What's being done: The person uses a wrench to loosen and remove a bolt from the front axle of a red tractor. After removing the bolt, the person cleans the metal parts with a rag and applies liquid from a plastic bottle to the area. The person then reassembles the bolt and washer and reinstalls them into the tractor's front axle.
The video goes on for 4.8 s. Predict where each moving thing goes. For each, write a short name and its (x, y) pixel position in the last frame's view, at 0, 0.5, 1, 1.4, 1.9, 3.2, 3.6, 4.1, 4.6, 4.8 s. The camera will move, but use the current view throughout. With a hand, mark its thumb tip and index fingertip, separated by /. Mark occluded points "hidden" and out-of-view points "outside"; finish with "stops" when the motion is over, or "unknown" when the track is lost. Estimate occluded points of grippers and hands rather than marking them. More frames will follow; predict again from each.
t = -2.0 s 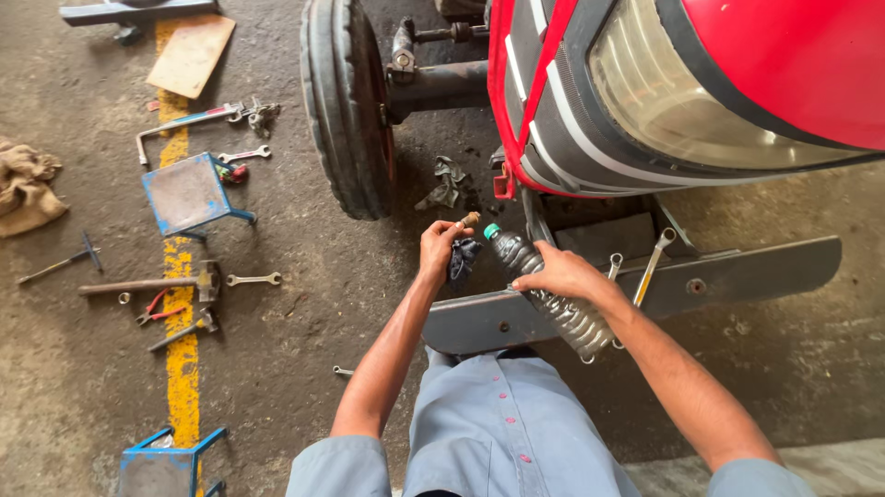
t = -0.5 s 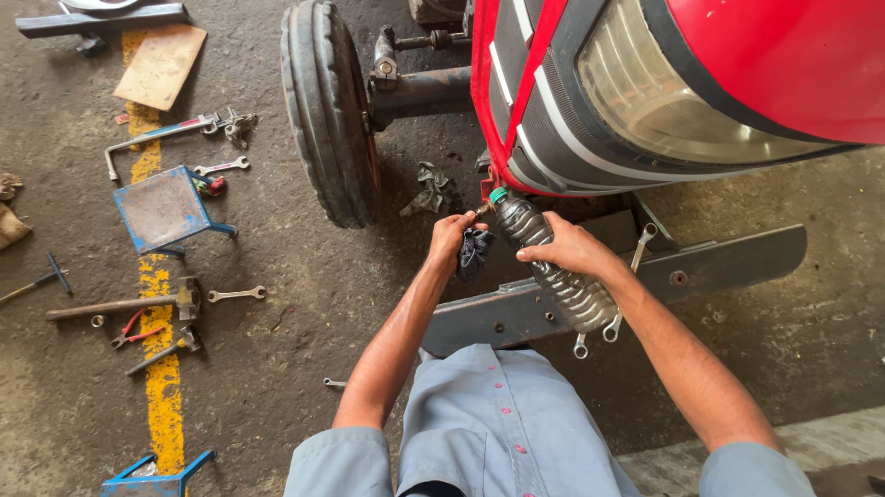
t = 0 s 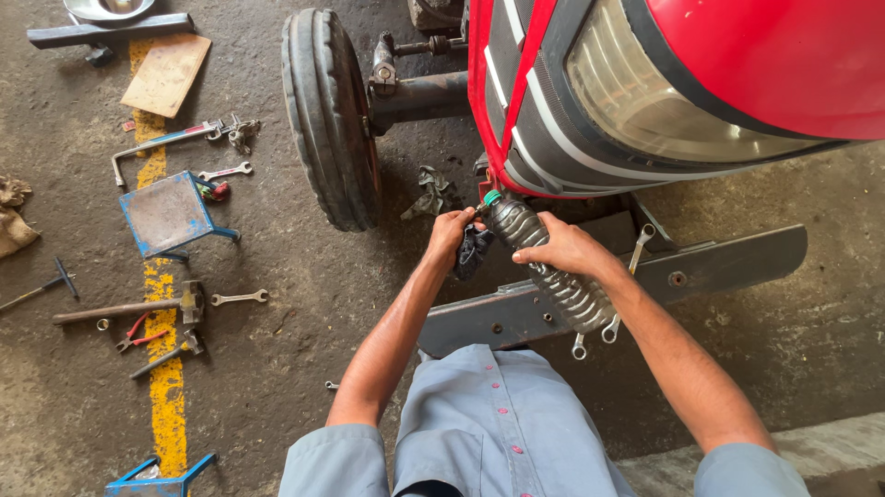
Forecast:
clear plastic bottle with green cap: (548, 262) (549, 269) (561, 268) (541, 257) (479, 347) outside outside outside hidden hidden
metal bolt: (476, 213) (476, 213) (481, 203) (449, 198) (384, 295) outside outside outside outside (376, 479)
dark blue-grey rag: (472, 251) (470, 251) (466, 249) (439, 286) (404, 337) outside outside outside outside outside
left hand: (471, 209)/(479, 219) (473, 207)/(482, 218) (468, 206)/(475, 218) (444, 204)/(432, 202) (370, 302)/(379, 301) outside outside outside outside outside
right hand: (517, 260)/(533, 221) (518, 264)/(533, 226) (522, 259)/(543, 210) (520, 257)/(520, 211) (461, 320)/(449, 258) outside outside outside outside (381, 466)/(380, 457)

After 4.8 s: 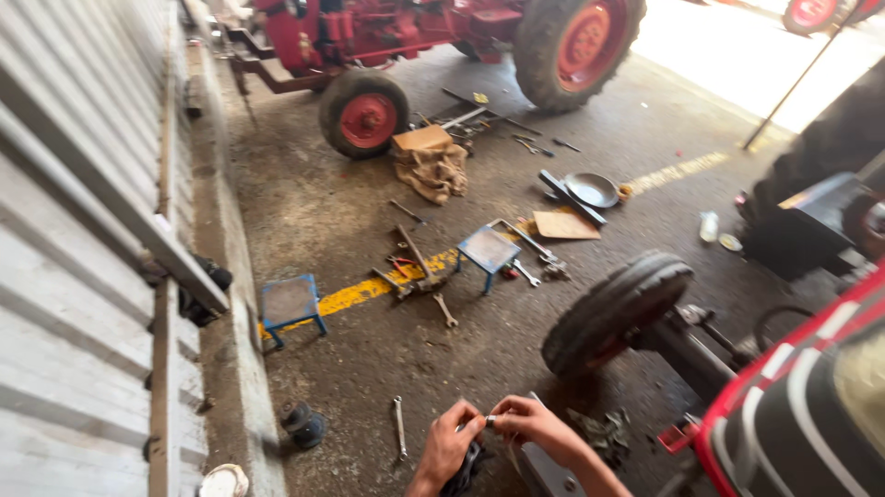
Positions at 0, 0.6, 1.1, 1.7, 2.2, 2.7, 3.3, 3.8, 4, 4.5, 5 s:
metal bolt: (488, 420) (573, 368) (611, 372) (614, 390) (652, 412) (706, 438) (621, 402) (618, 402) (616, 404) (629, 410) (650, 416)
dark blue-grey rag: (466, 465) (532, 417) (535, 399) (536, 412) (567, 451) (619, 479) (574, 491) (571, 491) (570, 487) (568, 480) (583, 489)
brass-coloured washer: hidden hidden hidden hidden hidden (580, 414) (600, 382) (605, 379) (614, 381) (645, 389) (651, 415)
silver washer: hidden hidden hidden hidden hidden (589, 417) (618, 371) (621, 366) (637, 381) (671, 385) (641, 362)
left hand: (479, 418)/(478, 424) (564, 364)/(561, 375) (596, 358)/(596, 364) (604, 377)/(600, 381) (595, 404)/(605, 408) (594, 408)/(620, 411) (616, 361)/(634, 369) (622, 357)/(640, 364) (642, 375)/(656, 384) (680, 381)/(697, 399) (650, 375)/(669, 374)
right hand: (497, 420)/(494, 421) (582, 381)/(584, 361) (592, 401)/(581, 391) (636, 413)/(639, 402) (647, 424)/(648, 418) (717, 458)/(706, 451) (636, 418)/(621, 417) (634, 419)/(619, 416) (629, 414)/(618, 411) (651, 423)/(616, 410) (666, 436)/(647, 405)

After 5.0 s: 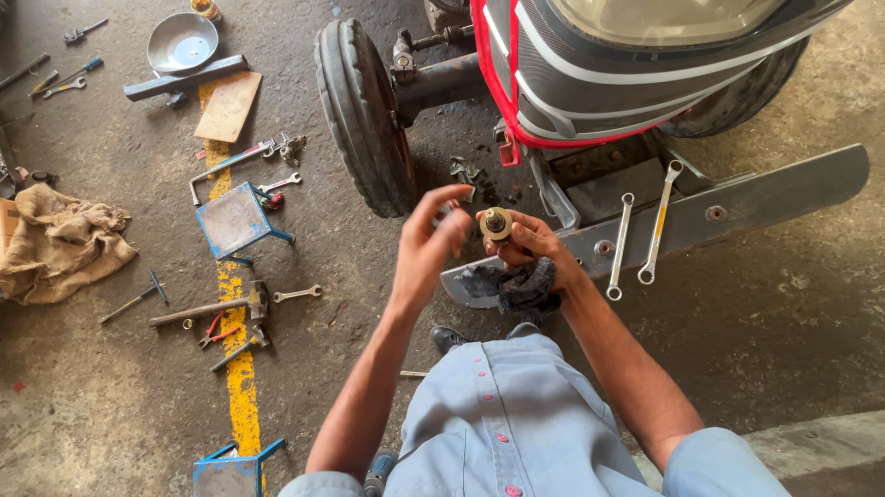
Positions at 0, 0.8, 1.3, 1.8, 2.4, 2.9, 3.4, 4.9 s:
metal bolt: (495, 225) (463, 239) (449, 235) (493, 220) (467, 178) (481, 155) (499, 175) (500, 171)
dark blue-grey rag: (517, 287) (494, 291) (552, 253) (564, 269) (579, 286) (579, 286) hidden hidden
brass-coloured washer: (495, 224) (460, 240) (451, 244) (494, 231) hidden hidden hidden hidden
silver washer: (448, 214) (462, 232) (454, 238) hidden hidden hidden hidden hidden
small metal nut: (579, 261) (579, 261) hidden hidden (525, 202) hidden hidden hidden
left hand: (465, 217)/(470, 191) (451, 226)/(458, 228) (442, 230)/(452, 234) (491, 223)/(496, 224) (467, 177)/(469, 182) (480, 156)/(478, 160) (499, 176)/(496, 179) (495, 169)/(496, 172)
right hand: (518, 226)/(484, 218) (472, 239)/(471, 226) (549, 191)/(550, 195) (528, 218)/(516, 220) (530, 189)/(526, 187) (551, 177)/(550, 178) (571, 150)/(563, 145) unknown

